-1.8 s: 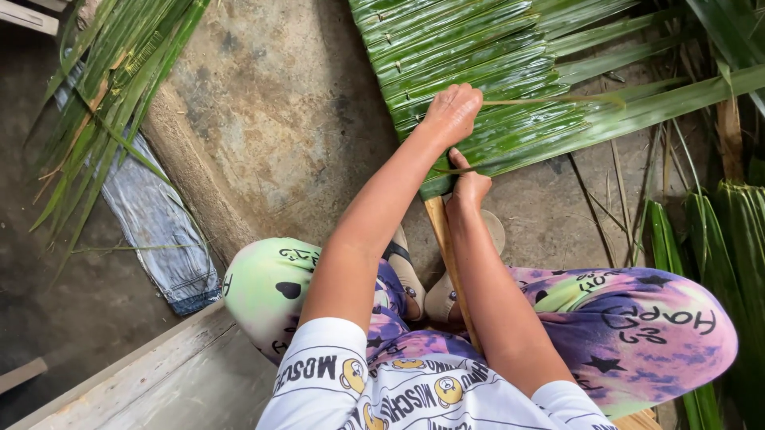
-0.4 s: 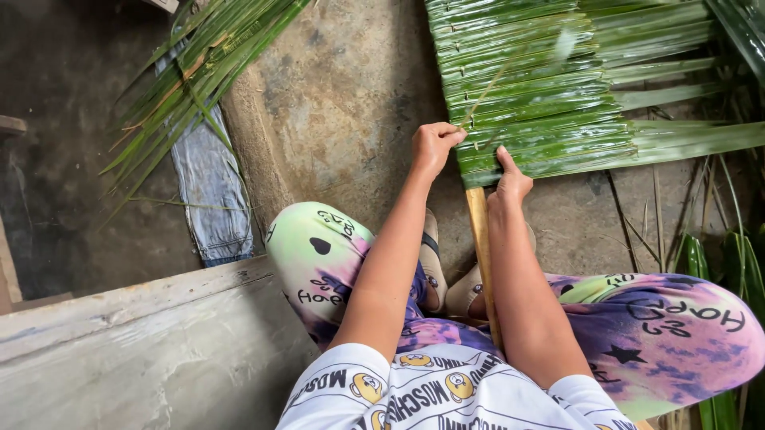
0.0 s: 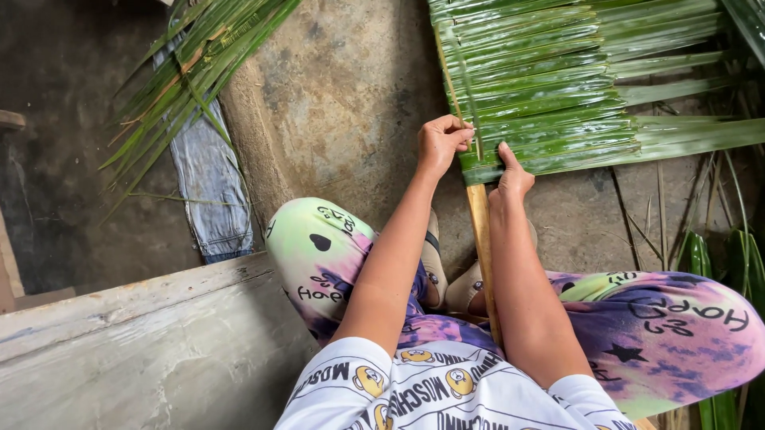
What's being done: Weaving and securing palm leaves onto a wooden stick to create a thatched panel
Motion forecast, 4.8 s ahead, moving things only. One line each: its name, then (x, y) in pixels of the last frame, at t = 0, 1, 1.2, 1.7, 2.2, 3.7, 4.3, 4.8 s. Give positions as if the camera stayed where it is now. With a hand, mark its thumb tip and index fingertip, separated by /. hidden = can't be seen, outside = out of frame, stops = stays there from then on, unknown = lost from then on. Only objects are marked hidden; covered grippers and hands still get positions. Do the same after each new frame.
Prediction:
thatched palm panel on wooden stick: (528, 93) (531, 91) (529, 90) (530, 88) (528, 81) (515, 70) (505, 72) (519, 74)
thin stitching strip: (466, 90) (539, 131) (532, 139) (547, 203) (480, 101) (499, 98) (501, 96) (494, 127)
left hand: (472, 133)/(470, 127) (491, 135)/(486, 134) (489, 136)/(484, 138) (494, 141)/(489, 136) (457, 132)/(448, 133) (470, 179)/(472, 178) (464, 171)/(464, 165) (456, 165)/(455, 156)
right hand: (502, 135)/(512, 152) (506, 136)/(510, 148) (506, 137)/(510, 147) (506, 138)/(511, 150) (510, 131)/(515, 145) (512, 123)/(514, 136) (513, 126)/(510, 134) (516, 131)/(523, 142)

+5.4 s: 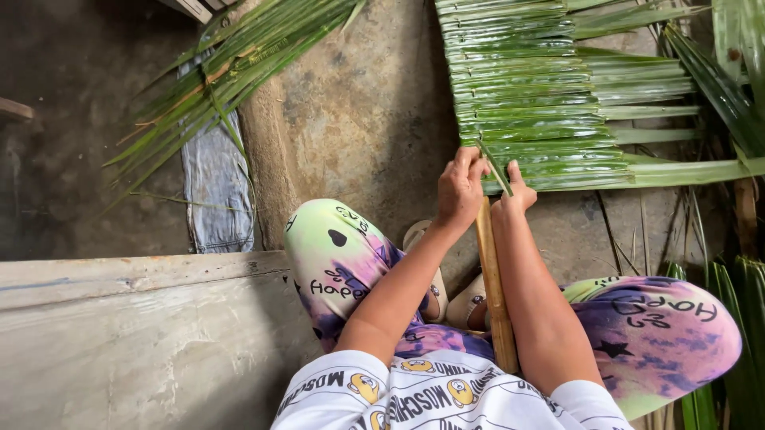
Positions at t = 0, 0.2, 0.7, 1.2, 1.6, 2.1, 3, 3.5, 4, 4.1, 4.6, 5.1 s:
thatched palm panel on wooden stick: (526, 102) (528, 100) (529, 101) (530, 109) (532, 119) (533, 118) (525, 112) (527, 111) (525, 115) (522, 114) (525, 115) (518, 104)
thin stitching strip: (495, 170) (493, 164) (456, 166) (491, 121) (489, 132) (488, 137) (505, 124) (542, 170) (560, 132) (560, 132) (563, 134) (538, 107)
left hand: (484, 163)/(485, 164) (494, 181)/(494, 183) (477, 155)/(481, 154) (504, 73)/(504, 69) (501, 134)/(500, 132) (498, 155)/(496, 151) (510, 186)/(517, 190) (538, 250)/(537, 242) (526, 232)/(521, 244) (525, 234)/(519, 247) (527, 239)/(515, 251) (490, 215)/(471, 175)
right hand: (516, 159)/(517, 175) (517, 163)/(519, 180) (513, 166)/(514, 173) (514, 175)/(512, 180) (514, 168)/(517, 190) (513, 171)/(517, 189) (506, 172)/(505, 188) (510, 161)/(513, 180) (503, 163)/(508, 184) (502, 163)/(507, 183) (505, 162)/(507, 181) (519, 161)/(508, 176)

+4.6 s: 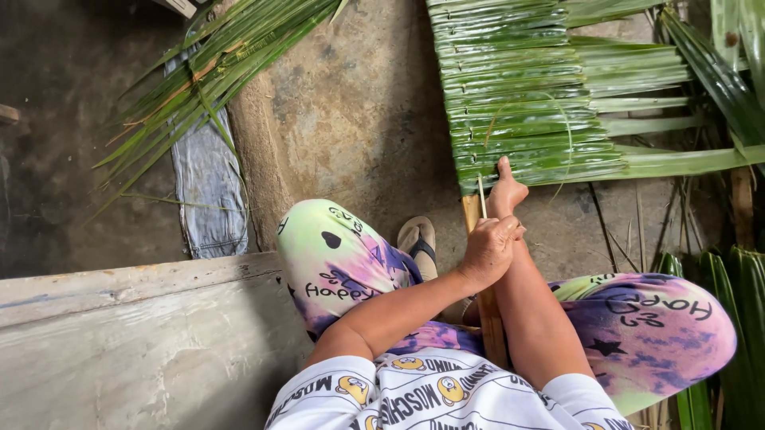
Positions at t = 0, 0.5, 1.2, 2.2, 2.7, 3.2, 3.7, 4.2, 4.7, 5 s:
thatched palm panel on wooden stick: (520, 102) (512, 91) (520, 55) stops
thin stitching strip: (559, 119) (539, 95) stops
pair of long palm leaves: hidden hidden hidden hidden hidden (719, 382) (698, 377) (640, 419) (647, 419) (639, 423)
left hand: (525, 228)/(515, 240) (487, 205)/(466, 165) (396, 201)/(378, 165) (386, 179)/(373, 152) (382, 176)/(369, 151) (382, 176)/(370, 152) (388, 176)/(375, 151) (388, 173)/(377, 150) (391, 172)/(378, 150) (395, 174)/(382, 151)
right hand: (502, 150)/(504, 170) (516, 149)/(505, 164) (560, 171)/(585, 167) (658, 348)/(680, 348) (667, 344)/(688, 348) (721, 376)/(734, 373) (693, 371)/(705, 383) (632, 347)/(641, 343) (640, 339)/(655, 345) (632, 335)/(634, 341)

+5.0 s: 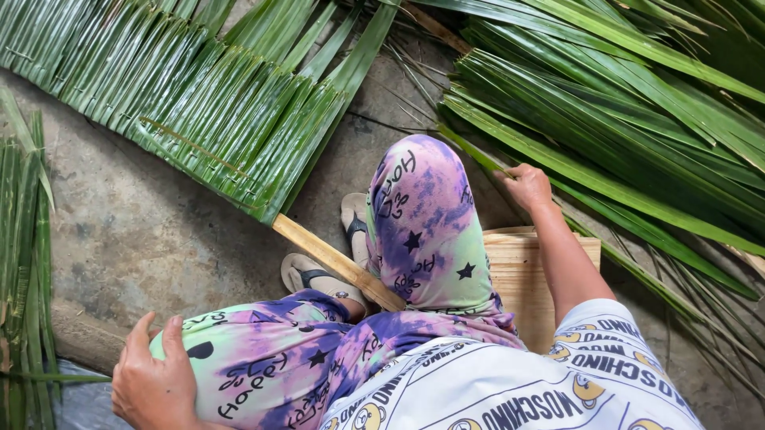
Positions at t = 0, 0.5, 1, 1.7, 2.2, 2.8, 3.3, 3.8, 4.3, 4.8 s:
pair of long palm leaves: (564, 221) (561, 200) (559, 191) (571, 177) (543, 94) outside (280, 36) (265, 233) (290, 187) (278, 203)
left hand: (176, 321)/(148, 318) (178, 319)/(150, 316) (181, 317)/(153, 312) (183, 318)/(156, 313) (186, 325)/(156, 321) (194, 330)/(162, 331) (187, 341)/(154, 344) (242, 244)/(162, 237) (288, 245)/(273, 243) (246, 223)/(238, 215)
right hand: (498, 174)/(507, 173) (519, 167)/(519, 157) (521, 165)/(524, 158) (541, 144)/(540, 140) (537, 107)/(537, 105) outside outside (274, 222)/(232, 209) (307, 149)/(310, 138) (318, 155)/(325, 158)

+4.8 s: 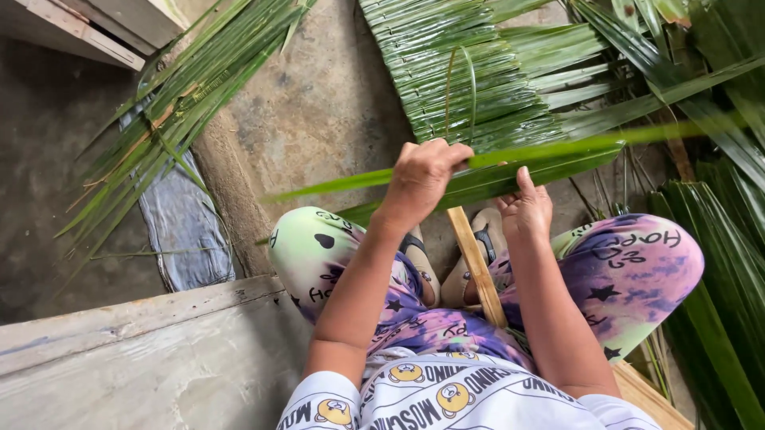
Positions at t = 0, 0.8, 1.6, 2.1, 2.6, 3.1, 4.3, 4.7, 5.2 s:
thatched palm panel on wooden stick: (460, 84) (460, 84) (460, 84) (456, 99) (452, 107) (458, 110) (461, 116) (464, 114) (458, 110)
pair of long palm leaves: (478, 173) (454, 182) (431, 204) (433, 203) (426, 206) (434, 204) (437, 202) stops
left hand: (468, 166)/(470, 156) (445, 179)/(440, 172) (431, 194)/(427, 191) (429, 199)/(428, 192) (425, 199)/(423, 192) stops
right hand: (524, 168)/(524, 174) (533, 169)/(509, 174) (506, 176)/(518, 186) (441, 208)/(454, 214) (450, 194)/(457, 203) (456, 192)/(465, 203) (462, 189)/(473, 200) (463, 185)/(472, 197) (461, 185)/(465, 195)

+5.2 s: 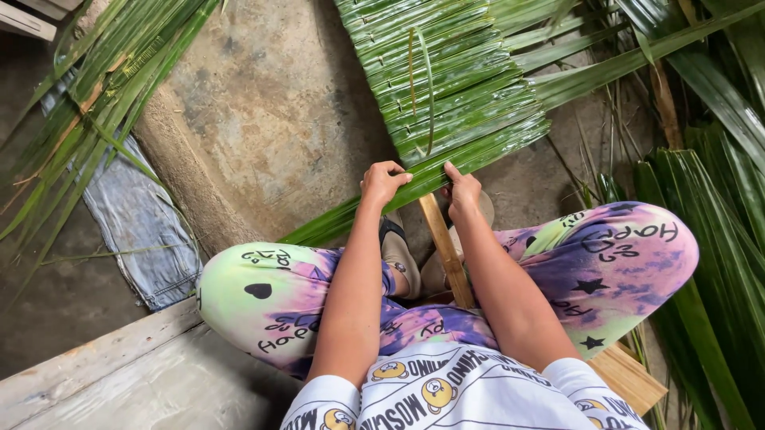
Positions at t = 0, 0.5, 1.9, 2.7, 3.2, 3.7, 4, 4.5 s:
pair of long palm leaves: (424, 179) (421, 180) (419, 180) (417, 180) (420, 181) (419, 180) (423, 176) (447, 165)
right hand: (446, 161)/(452, 171) (451, 159)/(457, 171) (433, 173)/(438, 182) (433, 172)/(440, 182) (430, 171)/(437, 181) (429, 172)/(437, 182) (431, 172)/(440, 181) (426, 167)/(436, 180)

